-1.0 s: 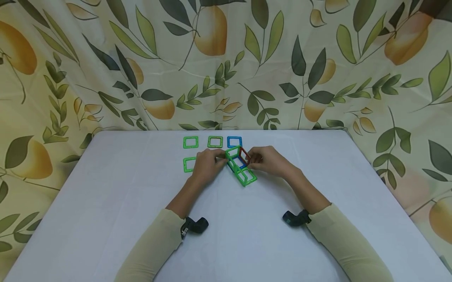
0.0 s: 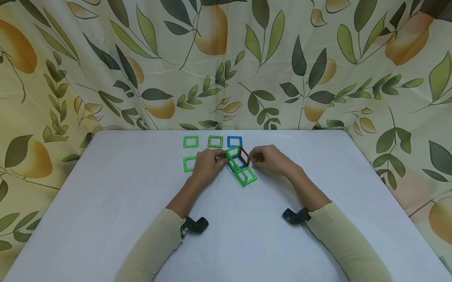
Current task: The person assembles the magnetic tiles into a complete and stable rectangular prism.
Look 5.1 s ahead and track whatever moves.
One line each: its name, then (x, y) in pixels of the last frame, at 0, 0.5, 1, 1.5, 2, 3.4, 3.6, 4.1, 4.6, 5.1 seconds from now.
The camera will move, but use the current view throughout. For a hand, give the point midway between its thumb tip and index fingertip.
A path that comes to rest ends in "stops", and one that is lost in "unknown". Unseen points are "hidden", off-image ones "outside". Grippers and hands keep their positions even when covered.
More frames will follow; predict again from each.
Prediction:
blue square magnetic tile: (234, 142) (234, 142) (234, 142) (234, 142) (235, 141) (245, 140) (247, 141) (252, 146) (257, 155) (259, 164)
right hand: (259, 162) (259, 153) (254, 145) (249, 140) (247, 141) (258, 141) (260, 142) (264, 150) (270, 160) (273, 168)

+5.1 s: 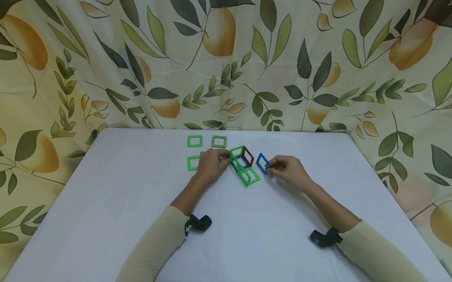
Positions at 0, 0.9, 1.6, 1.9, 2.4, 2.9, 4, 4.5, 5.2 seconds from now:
blue square magnetic tile: (263, 164) (261, 171) (259, 170) (259, 170) (259, 170) (258, 169) (248, 178) (248, 178) (246, 182)
left hand: (239, 156) (239, 156) (239, 156) (239, 156) (240, 156) (239, 156) (238, 154) (223, 157) (214, 165)
right hand: (276, 169) (274, 177) (272, 177) (271, 177) (271, 175) (274, 167) (267, 169) (268, 157) (273, 168)

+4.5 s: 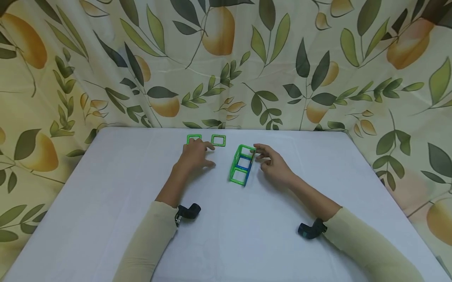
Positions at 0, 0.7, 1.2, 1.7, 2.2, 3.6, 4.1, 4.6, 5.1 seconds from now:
magnetic tile structure: (242, 165) (247, 170) (247, 170) (249, 172) (250, 173) (240, 158) stops
blue square magnetic tile: (247, 177) (245, 181) (244, 181) (243, 182) (243, 184) (230, 163) stops
green square magnetic tile: (195, 162) (197, 163) (197, 164) (201, 161) (210, 155) (215, 154) (217, 155) (219, 158) (219, 158)
left hand: (222, 156) (213, 164) (208, 164) (214, 160) (220, 153) (224, 154) (226, 155) stops
right hand: (267, 156) (272, 166) (268, 164) (268, 169) (271, 170) (262, 160) stops

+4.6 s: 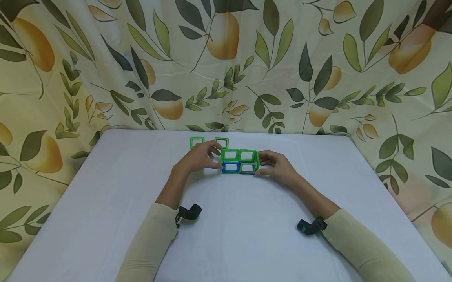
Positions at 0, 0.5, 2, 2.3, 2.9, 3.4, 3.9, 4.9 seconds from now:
green square magnetic tile: (197, 142) (197, 142) (197, 142) (197, 142) (197, 142) (197, 142) (198, 143) (211, 141)
left hand: (231, 158) (231, 158) (227, 158) (222, 151) (207, 143) (204, 143) (203, 143) (216, 142)

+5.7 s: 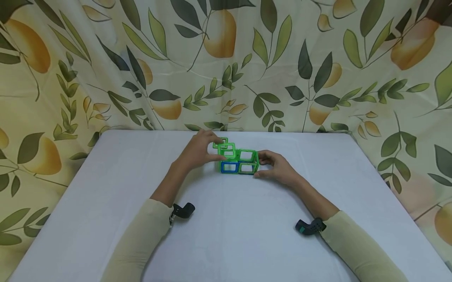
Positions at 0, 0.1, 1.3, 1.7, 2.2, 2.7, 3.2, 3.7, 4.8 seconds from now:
darker green square magnetic tile: (220, 142) (220, 142) (220, 142) (220, 142) (220, 142) (220, 142) (220, 142) (220, 143) (229, 136)
left hand: (232, 151) (234, 152) (236, 157) (233, 143) (225, 140) (222, 143) (224, 142) (227, 141) (234, 137)

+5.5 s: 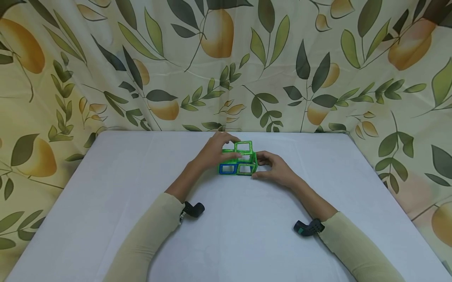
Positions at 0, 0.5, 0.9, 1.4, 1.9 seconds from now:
darker green square magnetic tile: (244, 147) (247, 154) stops
left hand: (248, 148) (252, 154) stops

